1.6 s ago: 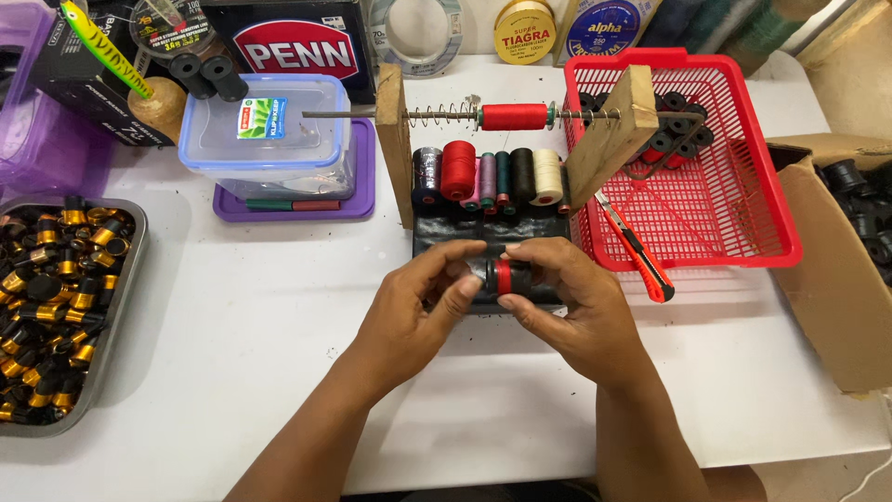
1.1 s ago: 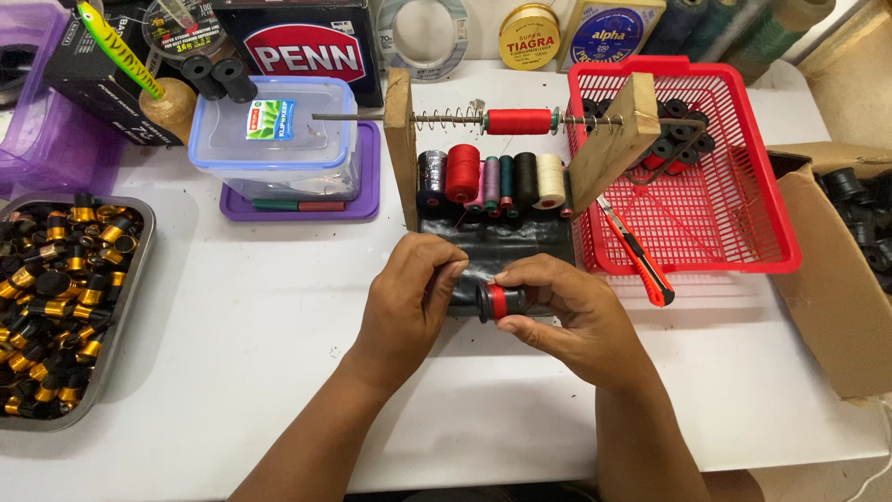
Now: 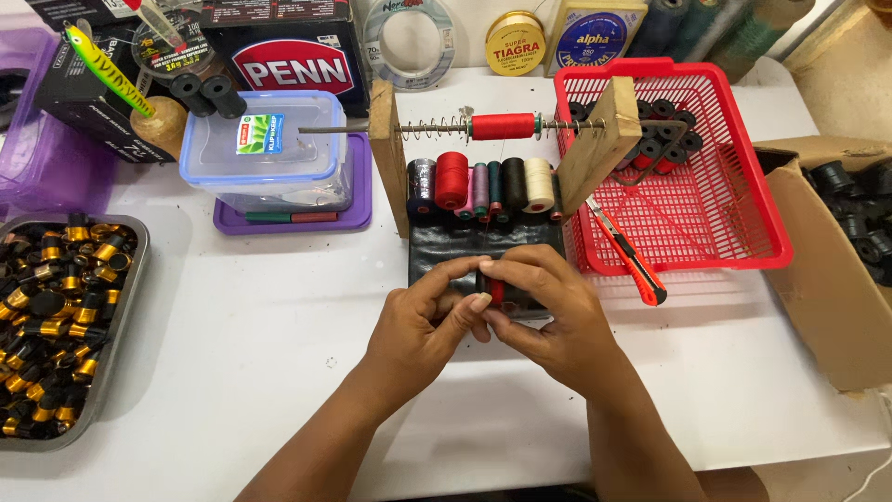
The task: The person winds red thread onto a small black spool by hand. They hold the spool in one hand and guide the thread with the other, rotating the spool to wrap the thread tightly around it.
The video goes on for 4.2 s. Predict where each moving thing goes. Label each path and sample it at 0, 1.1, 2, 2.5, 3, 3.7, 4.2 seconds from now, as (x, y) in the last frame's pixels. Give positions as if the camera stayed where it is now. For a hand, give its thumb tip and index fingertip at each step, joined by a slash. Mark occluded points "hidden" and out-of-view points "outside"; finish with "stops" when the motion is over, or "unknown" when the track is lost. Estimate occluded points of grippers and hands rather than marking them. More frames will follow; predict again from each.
small black spool with red thread band: (495, 289) (499, 287) (497, 279) (509, 255) (506, 253) (508, 259) (506, 262)
left hand: (484, 295)/(493, 261) (486, 302)/(495, 263) (482, 298)/(490, 259) (488, 304)/(498, 289) (487, 300)/(493, 302) stops
right hand: (485, 312)/(485, 262) (492, 303)/(496, 272) (492, 310)/(506, 258) (523, 273)/(521, 242) (520, 257)/(509, 237) (503, 271)/(506, 235) (507, 277)/(505, 236)

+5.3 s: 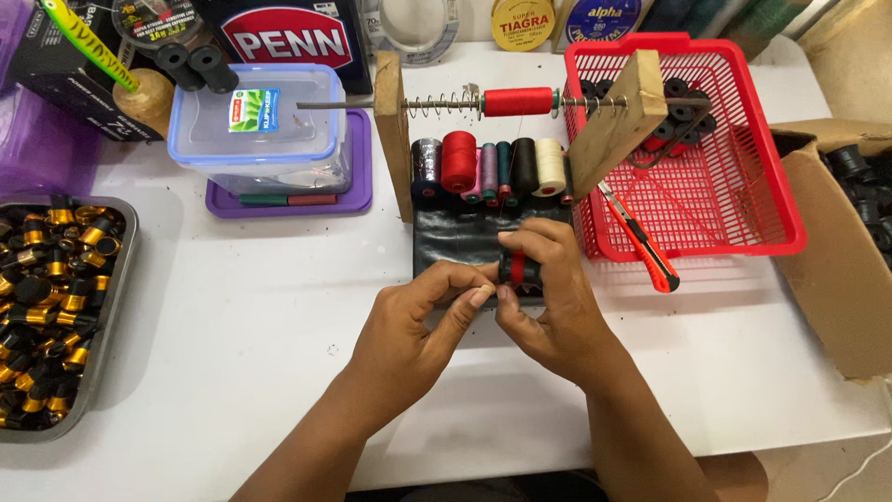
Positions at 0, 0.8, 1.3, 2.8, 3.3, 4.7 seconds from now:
small black spool with red thread band: (517, 269) (516, 272) (518, 275) (516, 267) (515, 264) (534, 244)
right hand: (503, 284)/(501, 235) (513, 287)/(513, 259) (514, 289)/(514, 263) (510, 281)/(509, 256) (510, 284)/(501, 242) (539, 266)/(548, 237)

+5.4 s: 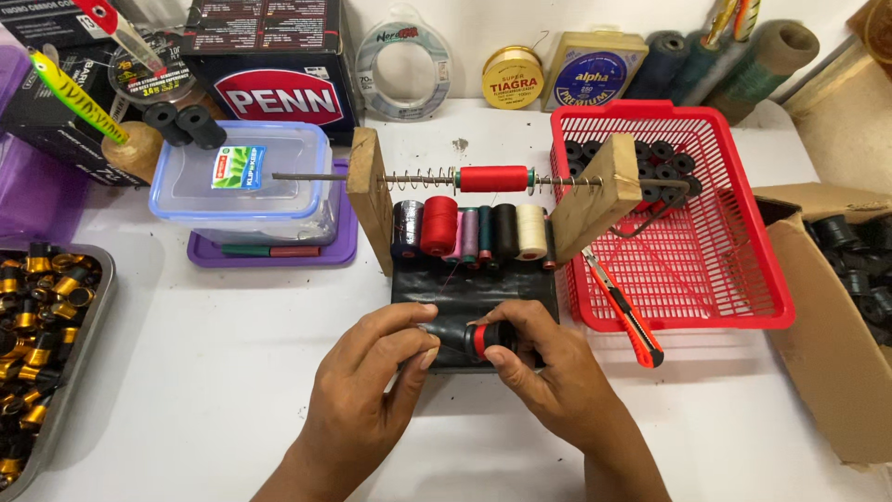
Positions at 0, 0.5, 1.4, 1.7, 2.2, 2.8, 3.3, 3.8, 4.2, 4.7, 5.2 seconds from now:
small black spool with red thread band: (485, 340) (487, 348) (481, 347) (478, 349) (479, 351) (485, 350) (484, 352) (478, 348) (479, 344) (472, 354) (485, 370)
left hand: (422, 351)/(431, 344) (409, 340)/(416, 333) (408, 330)/(414, 323) (425, 337)/(431, 330) (422, 337)/(427, 333) (410, 329)/(415, 324) (413, 330)/(416, 326) (412, 328)/(417, 323) (410, 326)/(419, 322) (412, 322)/(420, 318) (428, 318)/(433, 317)
right hand: (492, 352)/(485, 327) (496, 349)/(491, 337) (486, 341)/(484, 335) (483, 341)/(483, 335) (481, 344)/(480, 339) (488, 344)/(488, 340) (486, 347)/(483, 341) (485, 350)/(477, 332) (489, 343)/(483, 321) (487, 363)/(475, 331) (507, 379)/(490, 344)

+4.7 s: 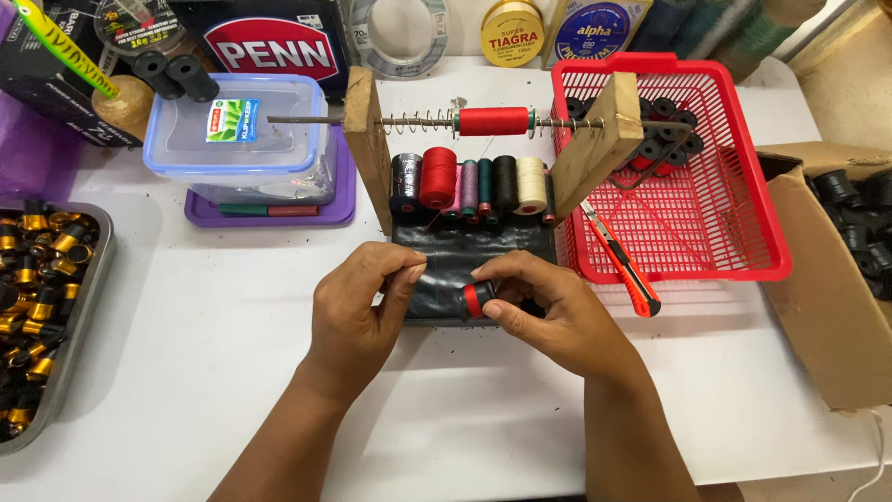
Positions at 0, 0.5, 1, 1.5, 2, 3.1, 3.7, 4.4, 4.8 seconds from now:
small black spool with red thread band: (474, 300) (488, 313) (566, 272) (557, 246) (501, 265) (475, 323) (585, 317) (537, 250) (499, 264)
left hand: (415, 264)/(423, 261) (431, 261)/(435, 261) (477, 331)/(487, 293) (484, 363)/(490, 337) (441, 334)/(447, 329) (413, 264)/(411, 268) (477, 315)/(470, 308) (472, 358)/(473, 352) (445, 340)/(448, 334)
right hand: (489, 308)/(477, 277) (509, 322)/(493, 288) (595, 286)/(575, 249) (580, 252)/(571, 232) (514, 273)/(512, 254) (493, 336)/(482, 298) (624, 318)/(588, 286) (559, 248)/(553, 236) (513, 266)/(512, 251)

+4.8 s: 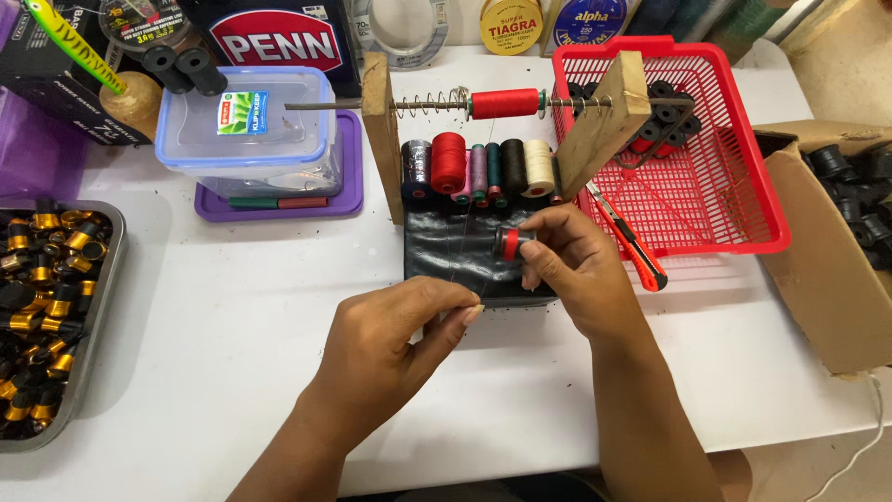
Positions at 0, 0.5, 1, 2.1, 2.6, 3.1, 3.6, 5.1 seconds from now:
small black spool with red thread band: (511, 244) (487, 272) (481, 285) (509, 300) (539, 299) (615, 254) (594, 216) (490, 262)
left hand: (469, 313)/(470, 308) (436, 270)/(438, 266) (432, 264)/(435, 262) (441, 254)/(436, 259) (449, 260)/(438, 265) (483, 288)/(467, 274) (499, 322)/(491, 308) (458, 301)/(454, 295)
right hand: (525, 245)/(524, 231) (499, 287)/(496, 257) (500, 293)/(490, 273) (526, 308)/(519, 280) (561, 306)/(552, 274) (655, 256)/(628, 235) (623, 212)/(612, 206) (505, 277)/(506, 248)

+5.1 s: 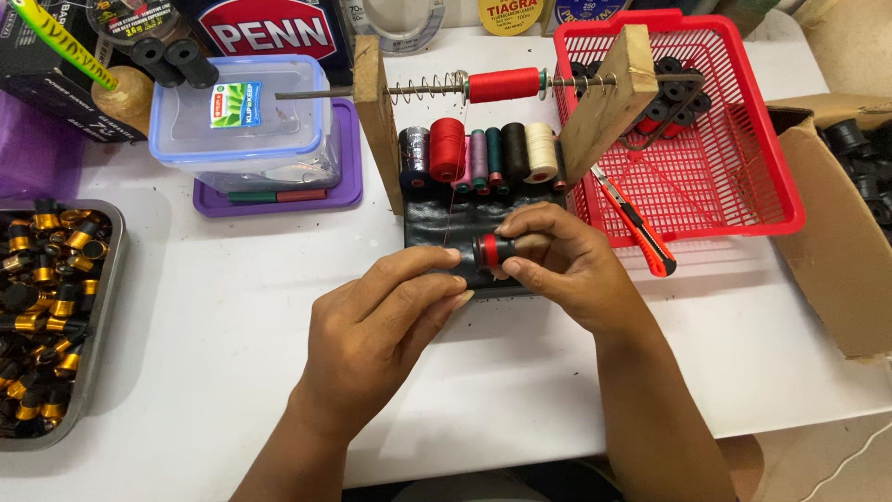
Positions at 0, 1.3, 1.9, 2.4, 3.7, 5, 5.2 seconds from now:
small black spool with red thread band: (492, 251) (489, 283) (520, 290) (545, 295) (593, 211) (491, 276) (500, 286)
left hand: (458, 293)/(454, 287) (434, 248)/(429, 245) (450, 252)/(447, 252) (471, 274)/(463, 279) (496, 305)/(507, 280) (438, 255)/(444, 255) (441, 246)/(444, 247)
right hand: (508, 267)/(509, 237) (507, 293)/(496, 262) (543, 297)/(530, 259) (574, 297)/(550, 260) (634, 204)/(605, 190) (507, 290)/(498, 252) (517, 294)/(507, 260)

